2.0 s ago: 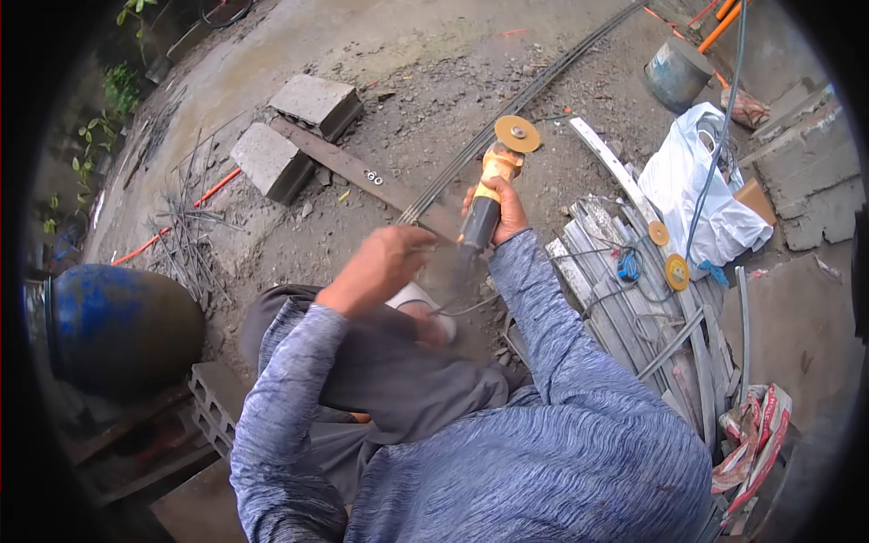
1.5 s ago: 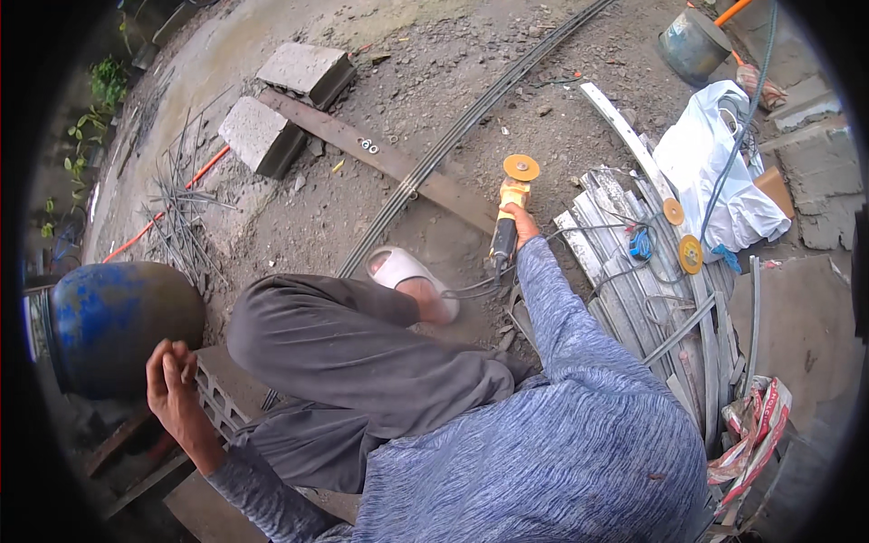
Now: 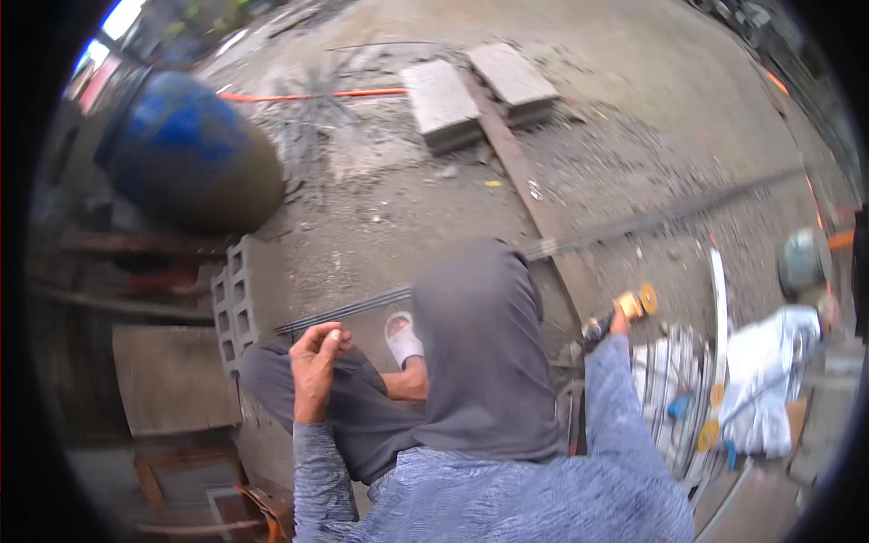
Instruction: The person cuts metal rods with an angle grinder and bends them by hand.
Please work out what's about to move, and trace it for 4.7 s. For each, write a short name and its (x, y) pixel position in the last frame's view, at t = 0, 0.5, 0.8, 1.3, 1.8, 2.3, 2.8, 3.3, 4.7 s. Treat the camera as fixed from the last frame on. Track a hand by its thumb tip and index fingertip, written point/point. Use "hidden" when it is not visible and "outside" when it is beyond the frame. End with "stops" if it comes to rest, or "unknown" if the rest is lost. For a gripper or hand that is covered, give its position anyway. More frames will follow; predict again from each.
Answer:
yellow angle grinder: (621, 312) (626, 309) (604, 318) stops
short metal rod piece: hidden hidden hidden hidden (448, 265) (430, 258) (438, 261) (449, 251) (431, 273)
left hand: (333, 333)/(337, 327) (361, 302)/(366, 298) (409, 279)/(404, 275) (412, 291)/(407, 297) (401, 275)/(393, 279) (393, 259)/(375, 267) (408, 268)/(390, 285) (404, 254)/(397, 256) (395, 298)/(386, 308)
right hand: (613, 300)/(613, 307) (624, 303)/(629, 318) (610, 299)/(616, 304) (577, 234)/(584, 227) (576, 222)/(586, 221) (582, 225)/(597, 223) (569, 220)/(585, 221) (564, 233)/(580, 232) (565, 233)/(582, 235)

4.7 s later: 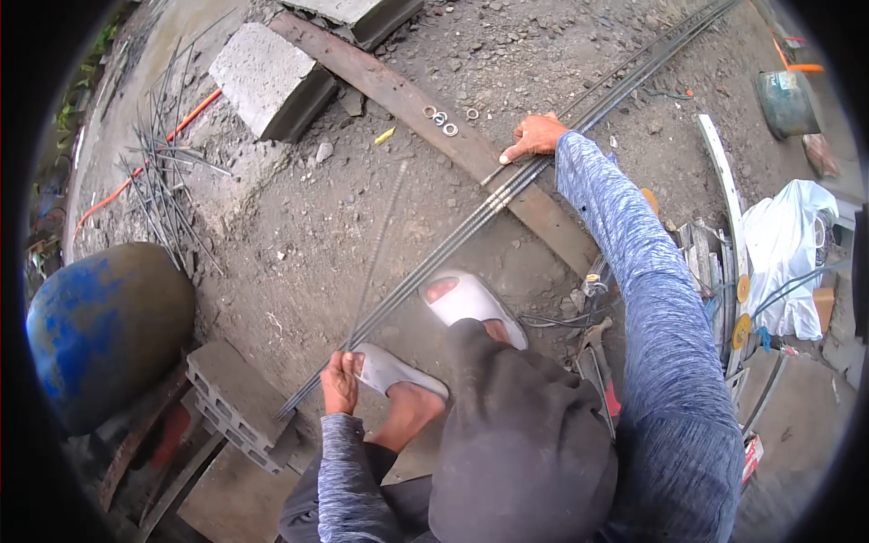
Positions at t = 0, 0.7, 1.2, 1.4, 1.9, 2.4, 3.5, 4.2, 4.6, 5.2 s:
short metal rod piece: (364, 299) (179, 264) hidden hidden hidden hidden hidden hidden hidden hidden
short metal rod piece: hidden hidden hidden (383, 305) (380, 296) (370, 304) (363, 318) (368, 315) (374, 318) hidden
left hand: (346, 355)/(345, 368) (227, 254)/(222, 242) (361, 329)/(358, 330) (367, 325)/(362, 325) (356, 320)/(353, 323) (345, 322)/(345, 336) (349, 341)/(344, 348) (358, 331)/(342, 356) (358, 340)/(355, 345) (130, 287)/(124, 290)
right hand: (499, 166)/(520, 153) (511, 158)/(536, 148) (487, 162)/(500, 138) (513, 172)/(517, 142) (512, 172)/(511, 143) (516, 175)/(512, 144) (496, 173)/(512, 154) (501, 172)/(518, 154) (496, 170)/(510, 152) (506, 171)/(519, 154)

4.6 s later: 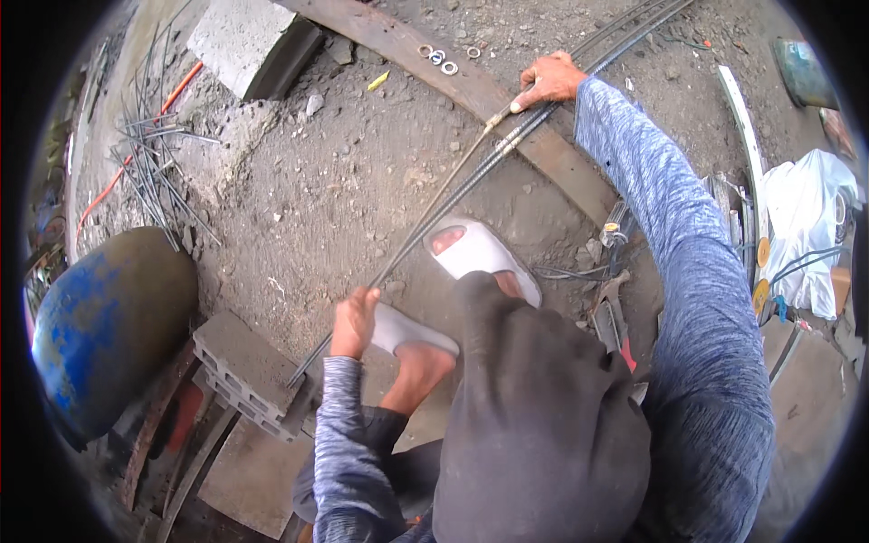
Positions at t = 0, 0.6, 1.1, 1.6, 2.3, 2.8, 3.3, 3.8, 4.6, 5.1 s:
short metal rod piece: hidden hidden hidden (408, 255) (395, 271) (352, 263) (381, 280) (348, 270) (147, 318) hidden
left hand: (373, 292)/(370, 298) (137, 261)/(131, 266) (399, 272)/(396, 275) (383, 284)/(375, 286) (369, 297)/(369, 311) (341, 275)/(327, 292) (368, 295)/(361, 314) (348, 277)/(338, 290) (133, 244)/(116, 259) (404, 277)/(389, 272)
right hand: (519, 113)/(534, 94) (530, 114)/(544, 97) (551, 111)/(565, 93) (537, 124)/(534, 81) (522, 124)/(530, 94) (526, 119)/(537, 93) (519, 124)/(528, 94) (526, 122)/(537, 92) stops

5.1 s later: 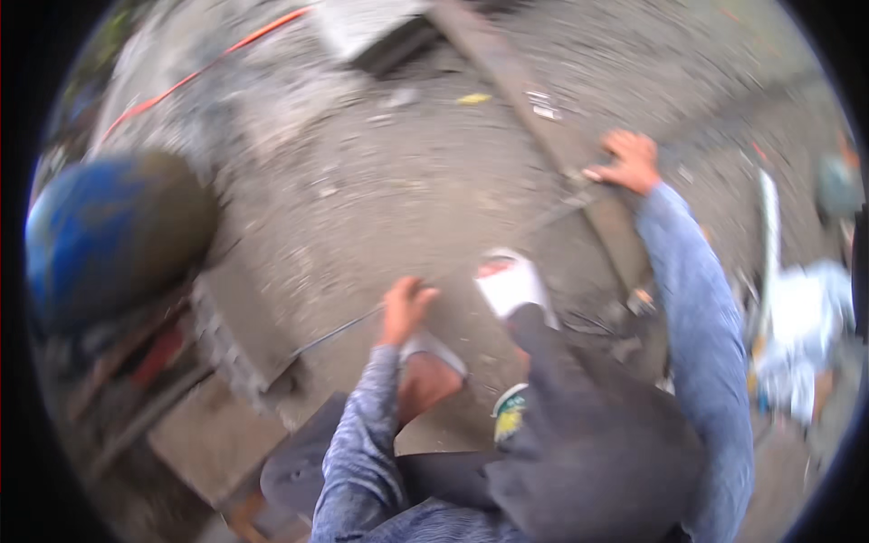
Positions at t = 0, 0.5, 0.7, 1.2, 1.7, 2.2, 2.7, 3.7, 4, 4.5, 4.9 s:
bundle of long metal rods: (679, 136) (679, 136) (679, 136) (679, 136) (679, 136) (679, 136) (679, 136) (671, 130) (672, 132) (678, 147) (614, 175)
short metal rod piece: (373, 314) (439, 276) (433, 276) (430, 289) (421, 263) (425, 283) hidden hidden hidden hidden hidden
left hand: (426, 293)/(411, 285) (418, 290)/(408, 296) (417, 286)/(408, 299) (415, 297)/(401, 319) (423, 266)/(394, 281) (412, 298)/(405, 311) (162, 193)/(155, 197) (287, 351)/(287, 346) (360, 300)/(354, 289) (632, 159)/(601, 168) (559, 216)/(538, 223)
right hand: (581, 178)/(596, 152) (594, 199)/(594, 147) (590, 195)/(589, 147) (584, 190)/(590, 150) (585, 187)/(592, 150) (580, 186)/(588, 149) (589, 191)/(598, 153) (639, 143)/(621, 138) (645, 147)/(632, 144) (644, 172)/(627, 168) (495, 239)/(483, 234)

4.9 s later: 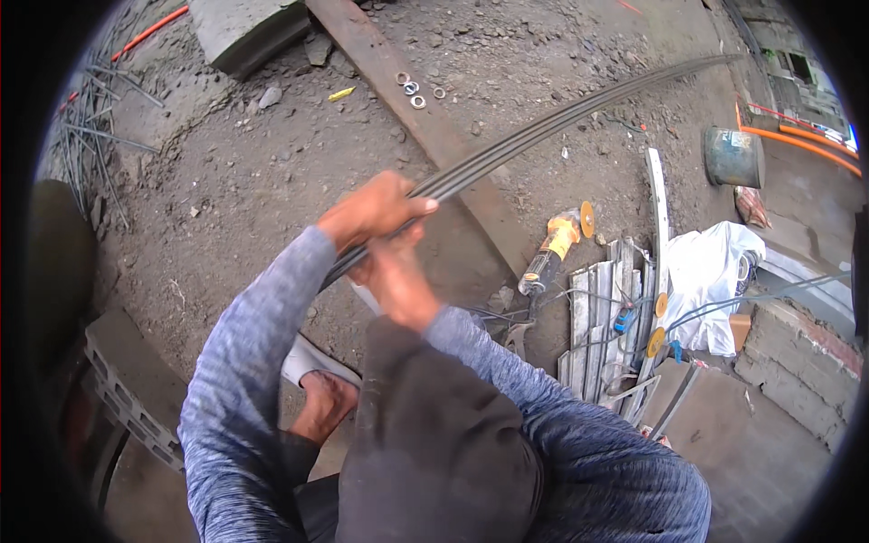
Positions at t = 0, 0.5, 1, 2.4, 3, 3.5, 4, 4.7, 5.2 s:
bundle of long metal rods: (502, 152) (436, 211) (413, 207) (267, 320) (261, 327) (260, 327) (277, 314) stops
left hand: (436, 206)/(414, 216) (266, 361)/(255, 377) (237, 356)/(234, 364) (243, 336)/(242, 330) (234, 346)/(233, 342) (232, 348)/(229, 344) (253, 338)/(242, 335) (250, 344)/(237, 342) (245, 347)/(235, 344)
right hand: (369, 239)/(356, 235) (388, 259)/(396, 215) (316, 289)/(325, 266) (338, 250)/(349, 241) (323, 263)/(334, 253) (320, 266)/(332, 257) (367, 237)/(374, 223) (366, 240)/(373, 226) (359, 246)/(367, 233)

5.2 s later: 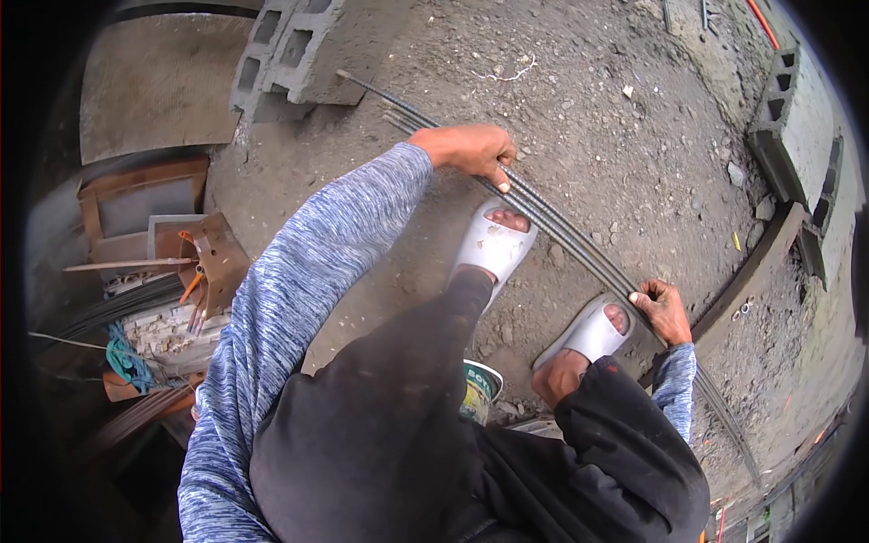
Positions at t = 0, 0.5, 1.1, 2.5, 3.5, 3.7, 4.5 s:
bundle of long metal rods: (600, 267) (585, 253) (578, 244) (579, 246) (590, 253) (580, 247) (557, 224)
left hand: (502, 192)/(493, 171) (465, 164)/(455, 145) (447, 151)/(436, 133) (483, 187)/(478, 170) (504, 213)/(517, 186) (501, 211)/(512, 184) (451, 173)/(456, 156)
right hand: (632, 298)/(640, 298) (610, 274)/(620, 276) (595, 260)/(606, 261) (602, 274)/(615, 275) (614, 302)/(620, 296) (611, 300)/(619, 298) (574, 263)/(588, 259)

